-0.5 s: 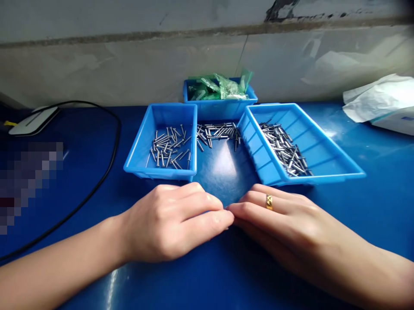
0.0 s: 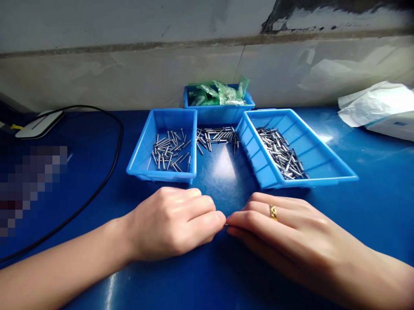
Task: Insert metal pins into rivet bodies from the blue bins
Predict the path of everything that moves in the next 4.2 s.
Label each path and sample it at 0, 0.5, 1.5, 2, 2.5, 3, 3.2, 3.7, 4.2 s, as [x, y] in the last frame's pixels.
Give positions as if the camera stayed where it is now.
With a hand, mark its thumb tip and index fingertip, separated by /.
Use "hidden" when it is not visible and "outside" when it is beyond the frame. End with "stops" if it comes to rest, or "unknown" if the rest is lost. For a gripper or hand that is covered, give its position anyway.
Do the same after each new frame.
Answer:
silver rivet with pin: [226, 225] [227, 206] [233, 209] [243, 240] [238, 228] [237, 213] [238, 213] [236, 207] [232, 210]
left hand: [219, 213]/[210, 226] [213, 203]/[209, 215] [215, 205]/[205, 216] [225, 234]/[241, 229] [218, 230]/[226, 229] [217, 213]/[207, 223] [217, 214]/[208, 223] [220, 208]/[208, 215] [218, 209]/[223, 210]
right hand: [239, 216]/[240, 239] [245, 202]/[238, 220] [252, 207]/[255, 236] [246, 212]/[240, 238] [251, 216]/[258, 254] [248, 209]/[244, 223] [250, 209]/[243, 220] [250, 204]/[245, 220] [251, 204]/[241, 226]

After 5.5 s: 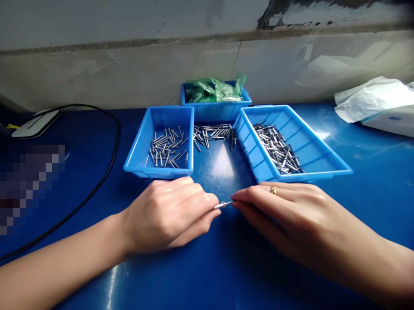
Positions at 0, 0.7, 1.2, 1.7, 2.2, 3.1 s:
silver rivet with pin: [223, 204] [223, 204] [223, 205] [225, 239] [222, 210] [232, 212]
left hand: [214, 204]/[214, 212] [212, 204]/[202, 216] [219, 209]/[209, 213] [218, 222]/[221, 230] [218, 209]/[207, 212] [214, 206]/[208, 214]
right hand: [246, 200]/[238, 216] [242, 196]/[241, 217] [253, 200]/[246, 226] [234, 208]/[233, 225] [240, 204]/[249, 231] [248, 208]/[255, 239]

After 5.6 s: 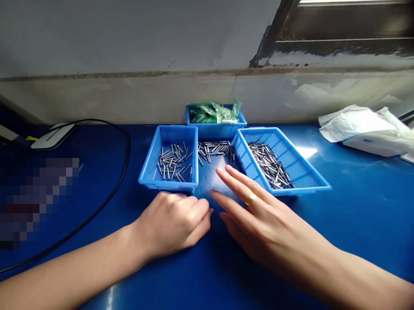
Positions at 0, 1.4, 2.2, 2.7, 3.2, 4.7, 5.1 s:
brass-tinted rivet with pin: hidden hidden [219, 215] [221, 220] [220, 236] [231, 219] [224, 233]
left hand: [210, 203]/[196, 221] [196, 206]/[194, 223] [215, 211]/[210, 219] [218, 215]/[218, 224] [215, 228]/[224, 243] [221, 218]/[206, 234] [229, 227]/[221, 231]

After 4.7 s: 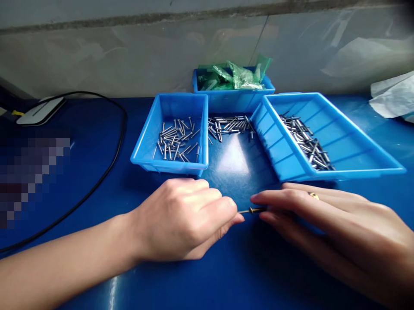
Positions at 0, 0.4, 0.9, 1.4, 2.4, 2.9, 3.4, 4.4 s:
small blue bin of metal pins: [174, 133] [174, 133] [174, 133] [174, 133] [167, 139] [154, 143] [161, 140] [161, 140]
large blue bin of rivets: [318, 138] [318, 138] [318, 138] [318, 138] [331, 163] [329, 161] [335, 151] [335, 151]
brass-tinted rivet with pin: [250, 210] [241, 228] [226, 256] [238, 196] [246, 202] [228, 184] [266, 231] [244, 220]
left hand: [237, 209]/[215, 225] [249, 222]/[235, 224] [219, 223]/[229, 248] [208, 187]/[220, 190] [226, 197]/[230, 198] [204, 186]/[216, 182] [238, 219]/[236, 223] [237, 215]/[224, 228]
right hand: [265, 210]/[253, 217] [260, 215]/[258, 244] [304, 179]/[288, 163] unknown

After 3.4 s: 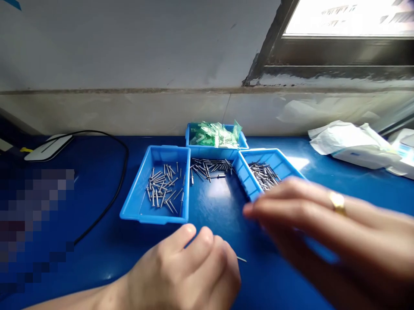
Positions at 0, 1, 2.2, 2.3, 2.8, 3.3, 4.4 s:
brass-tinted rivet with pin: [241, 259] [228, 250] [230, 252] [229, 251] [230, 249] hidden hidden
left hand: [219, 251]/[221, 254] [221, 247]/[213, 259] [217, 247]/[202, 268] [216, 246]/[200, 269] [216, 244]/[211, 260] [226, 252]/[225, 261] [222, 252]/[216, 263]
right hand: [257, 235]/[237, 245] [248, 243]/[243, 270] [239, 244]/[238, 264] [242, 245]/[235, 261] [245, 244]/[237, 264] [240, 245]/[235, 266] [245, 245]/[245, 275]

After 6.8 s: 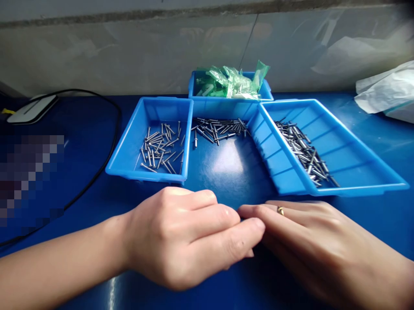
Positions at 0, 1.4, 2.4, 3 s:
brass-tinted rivet with pin: hidden [242, 220] [239, 221] [262, 262]
left hand: [241, 241]/[255, 231] [235, 220]/[216, 228] [215, 213]/[203, 233] [236, 226]/[235, 240]
right hand: [263, 216]/[259, 250] [259, 214]/[255, 246] [260, 215]/[270, 252] [262, 221]/[261, 256]

